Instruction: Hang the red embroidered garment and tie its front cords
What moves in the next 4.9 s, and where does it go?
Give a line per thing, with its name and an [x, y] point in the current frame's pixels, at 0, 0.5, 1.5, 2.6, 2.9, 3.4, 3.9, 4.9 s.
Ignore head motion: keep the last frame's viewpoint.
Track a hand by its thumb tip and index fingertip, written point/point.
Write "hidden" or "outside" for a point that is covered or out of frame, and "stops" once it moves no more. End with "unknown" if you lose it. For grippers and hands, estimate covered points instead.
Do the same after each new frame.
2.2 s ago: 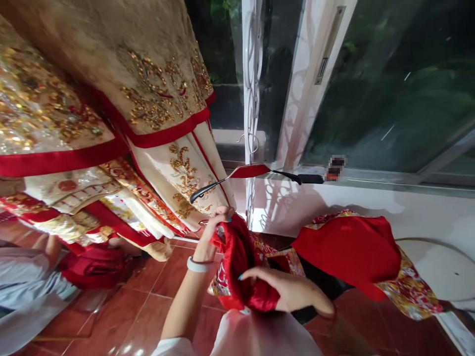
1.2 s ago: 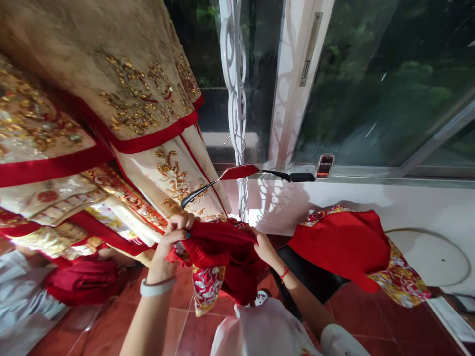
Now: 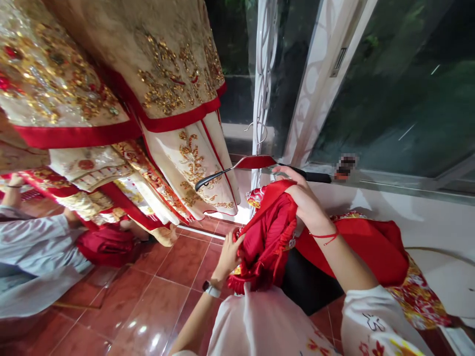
red embroidered skirt with cords: [266, 237] [263, 238] [248, 219] [253, 227] [252, 219] [250, 215] [251, 214] [246, 210]
left hand: [236, 252]/[246, 234] [216, 245]/[226, 232] [206, 188]/[215, 171] [216, 184]/[219, 177] [209, 183]/[216, 176] [217, 190]/[218, 174] [215, 196]/[212, 178] [216, 181]/[209, 177]
right hand: [276, 188]/[275, 173] [288, 186]/[296, 158] [290, 184]/[290, 174] [301, 194]/[296, 188] [306, 170]/[300, 166] [274, 181]/[267, 165] [238, 223]/[234, 214] [299, 163]/[287, 156]

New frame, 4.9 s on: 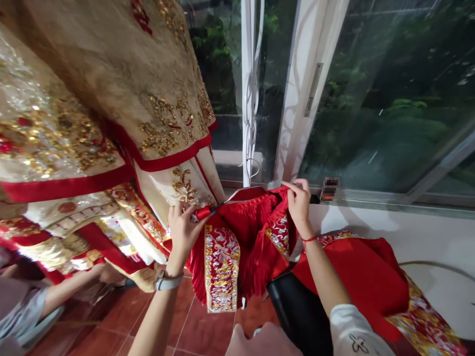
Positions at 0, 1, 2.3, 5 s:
red embroidered skirt with cords: [241, 242] [243, 249] [245, 228] [245, 238]
right hand: [288, 191]/[277, 185] [277, 184]/[264, 185] [249, 243]/[251, 241] unknown

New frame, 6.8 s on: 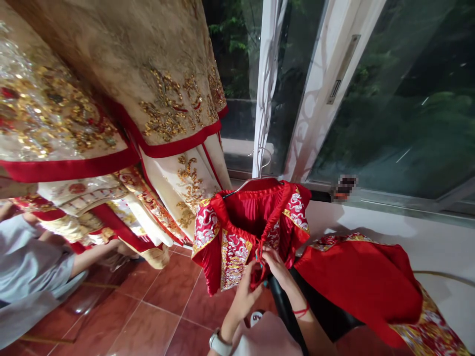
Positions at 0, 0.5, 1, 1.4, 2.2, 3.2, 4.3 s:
red embroidered skirt with cords: [249, 229] [249, 234] [246, 242] [247, 244] [247, 250] [251, 244] [249, 233]
left hand: [264, 285]/[260, 265] [270, 282]/[266, 270] [266, 303]/[272, 298] outside [240, 307]/[239, 289] [227, 193]/[219, 203] unknown
right hand: [260, 252]/[259, 250] [263, 262]/[260, 259] [254, 227]/[244, 237] [260, 211]/[258, 217] [262, 225]/[262, 231] [255, 223]/[257, 231] [259, 230]/[258, 238]

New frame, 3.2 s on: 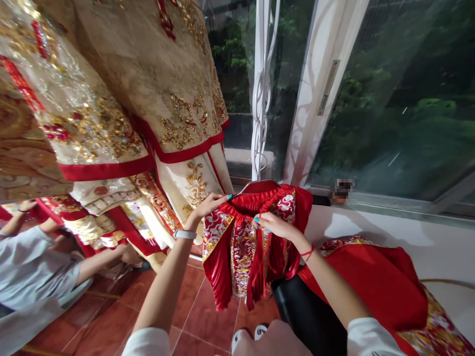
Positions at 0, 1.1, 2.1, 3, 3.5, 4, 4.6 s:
red embroidered skirt with cords: [251, 239] [249, 230] [266, 231] [253, 229] stops
right hand: [253, 218]/[257, 228] [258, 227]/[257, 234] [312, 193]/[312, 183] [256, 229]/[250, 238] [252, 242]/[253, 232] [260, 238]/[255, 231] [265, 231]/[256, 226]

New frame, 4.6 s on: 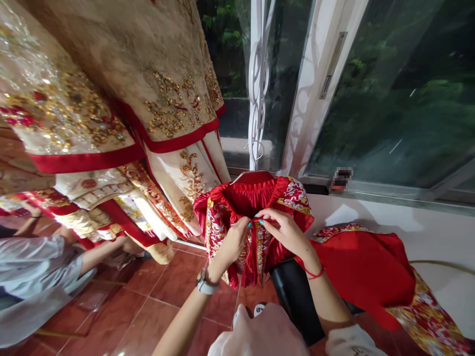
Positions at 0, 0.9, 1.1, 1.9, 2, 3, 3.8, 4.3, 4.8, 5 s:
red embroidered skirt with cords: [252, 222] [250, 223] [250, 221] [249, 220] [249, 220] [247, 221] [251, 221] [253, 229] [250, 240] [252, 241]
left hand: [247, 228]/[254, 231] [247, 225]/[252, 227] [249, 226]/[253, 228] [248, 227]/[253, 219] [250, 231]/[259, 224] [249, 232]/[257, 217] [253, 235]/[255, 233] [258, 238]/[259, 242] [250, 241]/[250, 241] [243, 236]/[247, 228]
right hand: [264, 223]/[254, 218] [259, 211]/[253, 208] [262, 232]/[257, 226] [249, 237]/[250, 223] [250, 238]/[250, 224] [249, 239]/[253, 221] [255, 256]/[252, 259] [278, 283]/[277, 296] [282, 295]/[289, 322] [310, 278]/[313, 292]

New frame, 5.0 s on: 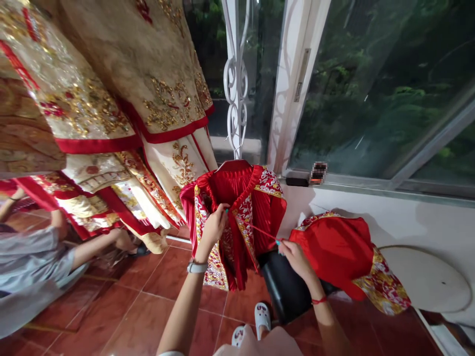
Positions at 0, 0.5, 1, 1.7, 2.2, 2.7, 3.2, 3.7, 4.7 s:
red embroidered skirt with cords: [234, 218] [241, 209] [239, 210] [233, 213] [232, 211] [232, 210] [231, 213] [236, 209] [237, 208]
left hand: [226, 213]/[230, 208] [224, 214]/[229, 209] [215, 213]/[220, 211] [209, 189]/[203, 197] [201, 187]/[193, 183] [241, 201]/[236, 198] [238, 204]/[232, 201] [239, 204]/[240, 209] [240, 214]/[239, 227]
right hand: [278, 243]/[282, 256] [298, 184]/[299, 192] [288, 188]/[284, 187] [260, 163]/[258, 165] [262, 166]/[260, 166] [260, 175]/[260, 175] [264, 170]/[259, 168] [263, 165]/[259, 166] [255, 203]/[251, 208]

